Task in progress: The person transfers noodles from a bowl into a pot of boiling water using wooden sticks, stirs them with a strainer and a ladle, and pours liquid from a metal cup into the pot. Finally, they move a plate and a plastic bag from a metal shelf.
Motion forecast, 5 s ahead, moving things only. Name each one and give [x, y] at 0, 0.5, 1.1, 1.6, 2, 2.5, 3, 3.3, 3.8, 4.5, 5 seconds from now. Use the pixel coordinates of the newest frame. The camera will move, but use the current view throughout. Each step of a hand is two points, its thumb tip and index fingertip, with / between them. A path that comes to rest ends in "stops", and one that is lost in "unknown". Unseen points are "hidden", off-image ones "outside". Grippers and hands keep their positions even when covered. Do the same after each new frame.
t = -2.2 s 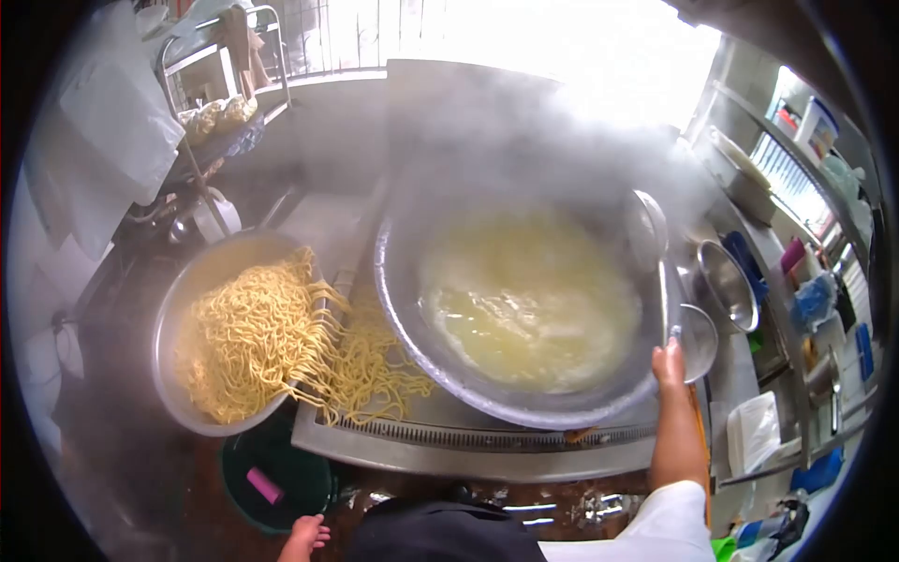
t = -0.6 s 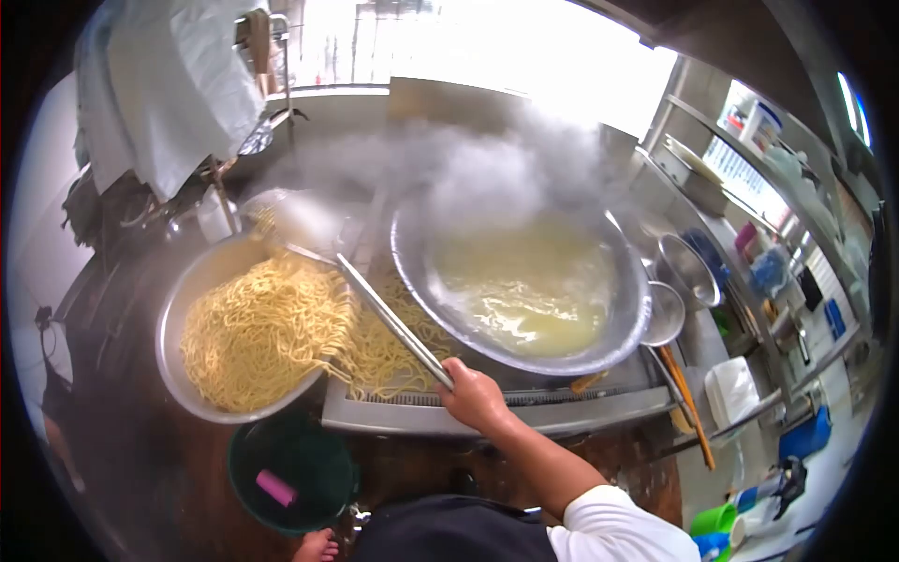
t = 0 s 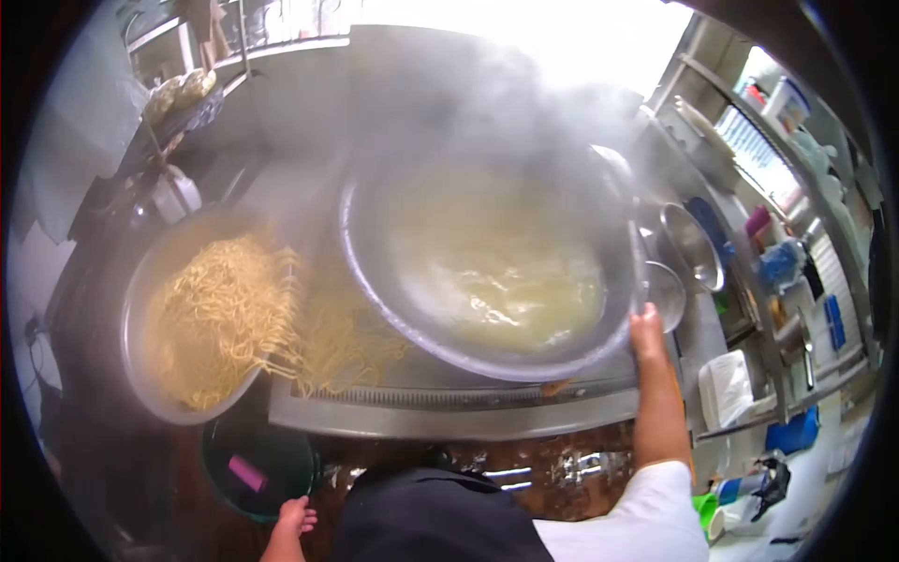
long-handled wire mesh strainer: [634, 232] [535, 285] [406, 297] [266, 277] [579, 239] [559, 296] [434, 311] [350, 303] [490, 224] [562, 319] [421, 310]
left hand: [304, 495]/[306, 499] [317, 501]/[322, 507] [289, 503]/[292, 507] [299, 517]/[303, 522] [303, 501]/[306, 505] [314, 500]/[317, 504] [298, 514]/[301, 519] [289, 496]/[293, 500] [296, 508]/[299, 513] [320, 500]/[323, 505] [290, 503]/[294, 507]
right hand: [633, 311]/[643, 306] [557, 340]/[561, 340] [475, 406]/[464, 403] [387, 433]/[398, 407] [585, 340]/[594, 333] [574, 355]/[579, 358] [493, 411]/[484, 409] [428, 457]/[426, 445] [545, 383]/[558, 369] [584, 391]/[591, 392] [474, 421]/[471, 422]

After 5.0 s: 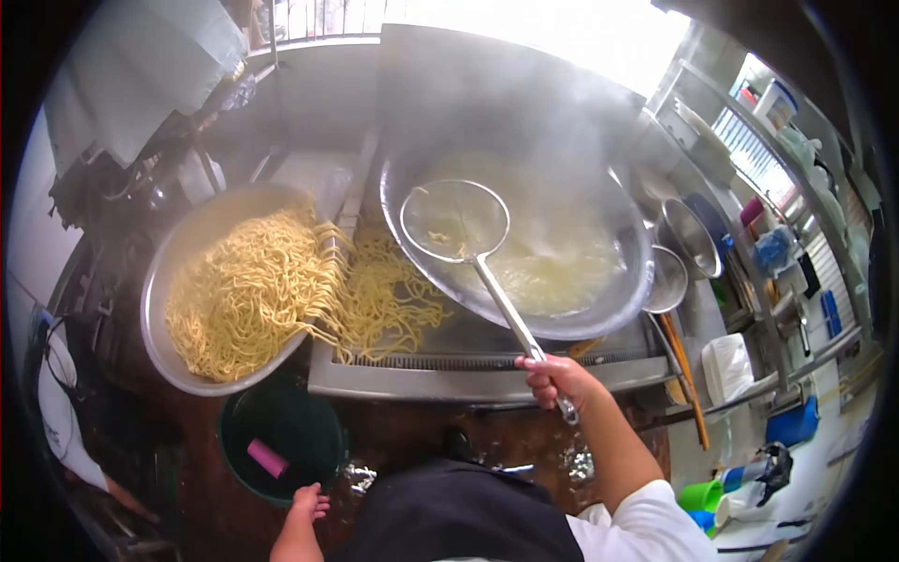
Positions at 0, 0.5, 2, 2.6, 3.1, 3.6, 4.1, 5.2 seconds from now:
long-handled wire mesh strainer: [479, 261] [328, 253] [472, 230] [355, 208] [637, 217] [535, 262] [435, 231] [666, 314]
left hand: [317, 482]/[320, 488] [330, 482]/[330, 486] [328, 466]/[329, 471] [318, 499]/[319, 504] [322, 470]/[324, 476] [341, 485]/[343, 491] [311, 471]/[312, 476] [584, 363]/[568, 350]
right hand: [527, 359]/[523, 362] [462, 385]/[470, 366] [519, 306]/[517, 308] [469, 359]/[481, 341] [640, 287]/[649, 281] [546, 309]/[551, 309] [476, 375]/[476, 366] [642, 385]/[642, 389]

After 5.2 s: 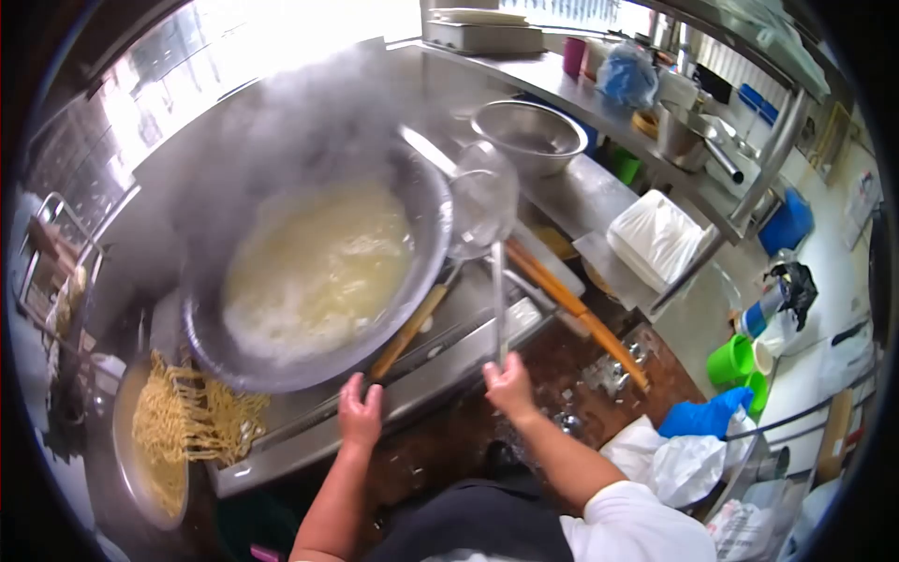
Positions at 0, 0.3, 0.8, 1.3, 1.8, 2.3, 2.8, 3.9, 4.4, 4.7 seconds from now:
long-handled wire mesh strainer: [497, 249] [474, 259] stops
long-handled metal spatula: [520, 284] [520, 284] [520, 284] [518, 279] [552, 277] [477, 207] [280, 328] [185, 365] [180, 361] [205, 408]
left hand: [375, 386]/[358, 377] [377, 365]/[369, 379] [393, 375]/[377, 371] [401, 427]/[387, 420] [344, 453]/[326, 443] [196, 458]/[188, 434] [180, 361]/[180, 355] [166, 357]/[163, 351] [131, 421]/[126, 418] [129, 432]/[126, 425]
right hand: [487, 362]/[497, 363] [476, 365]/[487, 354] [551, 322]/[557, 308] [574, 317]/[564, 301] [658, 266]/[644, 251] [650, 328]/[623, 252] [334, 468]/[323, 403] [202, 433]/[212, 443] [188, 389]/[195, 403] [225, 449]/[235, 467]

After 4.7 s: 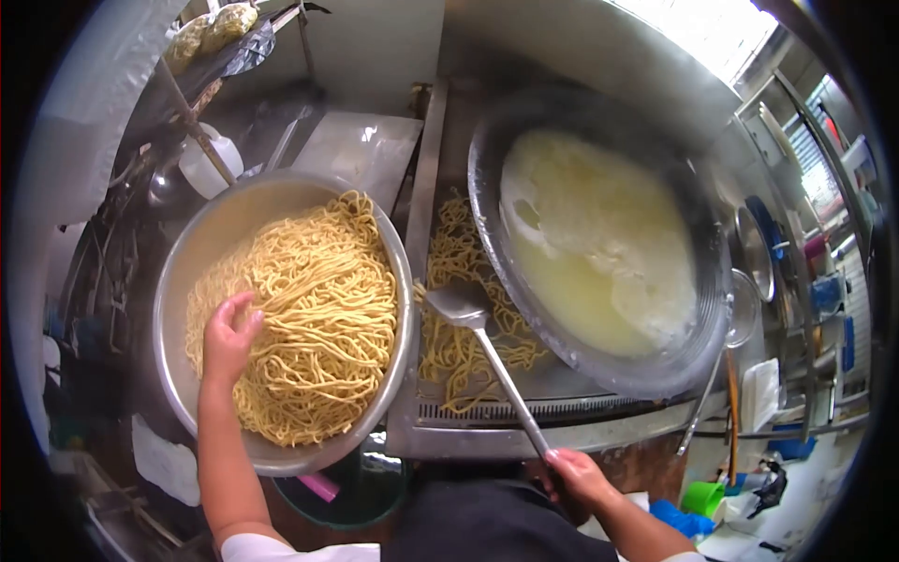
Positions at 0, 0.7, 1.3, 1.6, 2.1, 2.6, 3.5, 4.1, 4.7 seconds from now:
long-handled metal spatula: [493, 361] [478, 314] [519, 356] [529, 408] [560, 426] [611, 431] [538, 412] [445, 336] [642, 432]
loose bunch of yellow noodles: [464, 337] [461, 336] [474, 376] [483, 382] [478, 383] [470, 395] [451, 354] [272, 283] [462, 359]
left hand: [258, 314]/[249, 294] [400, 524]/[404, 513] [422, 503]/[404, 487] [445, 543]/[424, 528] [448, 519]/[432, 503] [442, 490]/[426, 476] [442, 380]/[441, 378] [247, 324]/[242, 297] [415, 385]/[407, 379]
right hand: [549, 447]/[540, 467] [493, 372]/[482, 386] [543, 426]/[534, 441] [555, 452]/[554, 462] [579, 466]/[571, 476] [704, 473]/[706, 459] [596, 428]/[605, 423] [606, 361]/[630, 333] [717, 450]/[724, 438]

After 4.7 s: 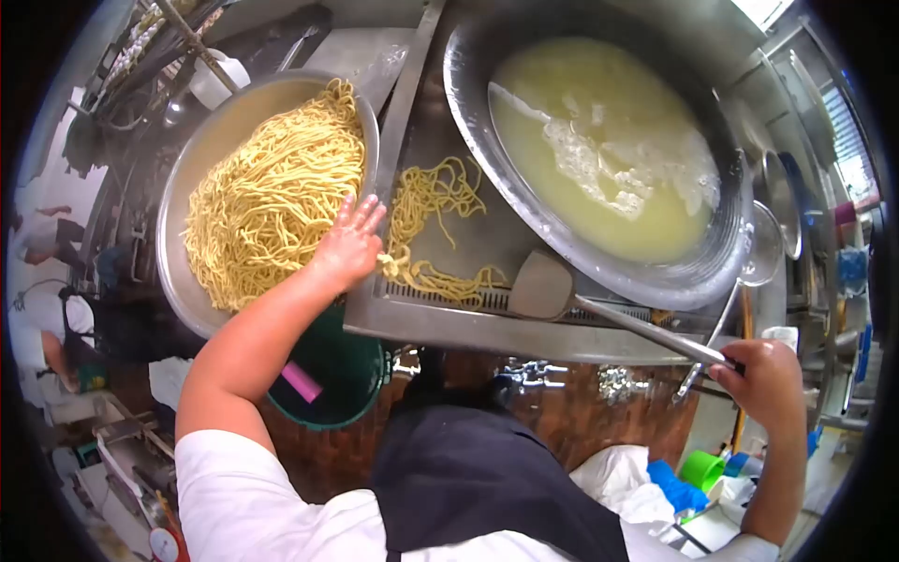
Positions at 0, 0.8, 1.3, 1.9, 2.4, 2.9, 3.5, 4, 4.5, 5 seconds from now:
long-handled metal spatula: [615, 318] [466, 228] [484, 223] [473, 251] [484, 280] [565, 298] [447, 180] [457, 139] [415, 211] [512, 222]
loose bunch of yellow noodles: [426, 225] [371, 209] [393, 217] [404, 205] [406, 241] [436, 233] [364, 176] [392, 213] [400, 233] [413, 261]
left hand: [372, 247]/[368, 243] [338, 367]/[329, 346] [328, 255]/[343, 261] [295, 255]/[315, 248] [393, 223]/[384, 196] [431, 243]/[402, 221] [377, 203]/[333, 160] [317, 274]/[303, 252] [370, 338]/[358, 313] [381, 317]/[362, 291]
right hand: [717, 372]/[728, 358] [623, 283]/[632, 274] [621, 354]/[631, 351] [518, 333]/[489, 339] [558, 401]/[548, 405] [655, 341]/[664, 342] [630, 223]/[650, 235] [622, 153]/[649, 142] [493, 201]/[489, 181] [590, 227]/[589, 203]

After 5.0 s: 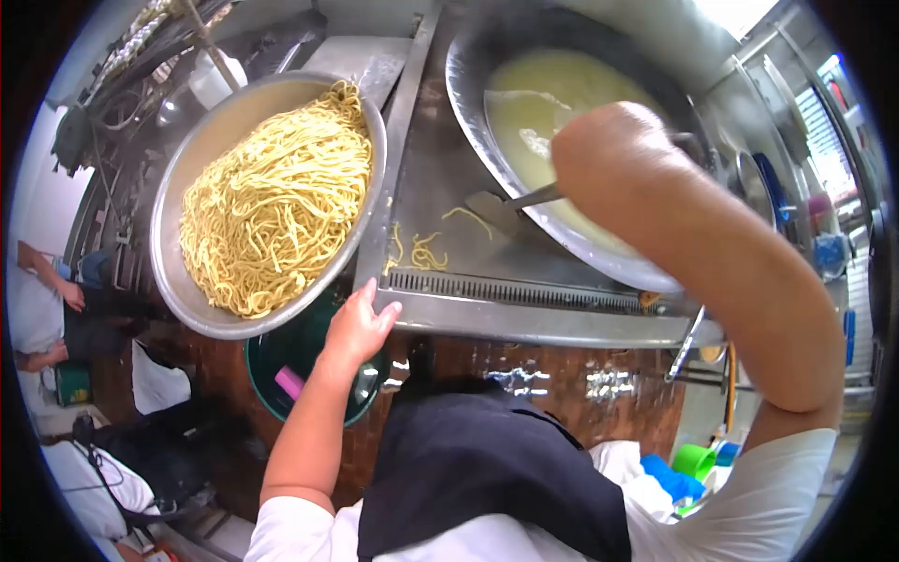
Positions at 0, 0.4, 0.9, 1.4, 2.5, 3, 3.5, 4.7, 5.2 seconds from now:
long-handled metal spatula: [537, 198] [538, 233] [503, 245] [530, 210] [441, 156] [548, 244] [507, 264] [732, 301] [721, 342]
loose bunch of yellow noodles: [424, 250] [420, 248] [386, 232] [400, 236] hidden hidden hidden hidden hidden
left hand: [396, 304]/[373, 282] [413, 319]/[407, 302] [461, 360]/[456, 337] [426, 308]/[410, 304] [420, 336]/[414, 318] [408, 262]/[393, 259] [472, 248]/[425, 234] [408, 233]/[402, 196] [519, 319]/[503, 277]
right hand: [602, 199]/[599, 181] [634, 241]/[640, 241] [613, 282]/[613, 284] [657, 254]/[660, 249] [615, 220]/[615, 207] [655, 276]/[661, 263] [599, 301]/[600, 296] [730, 397]/[729, 396] [720, 399]/[718, 407]

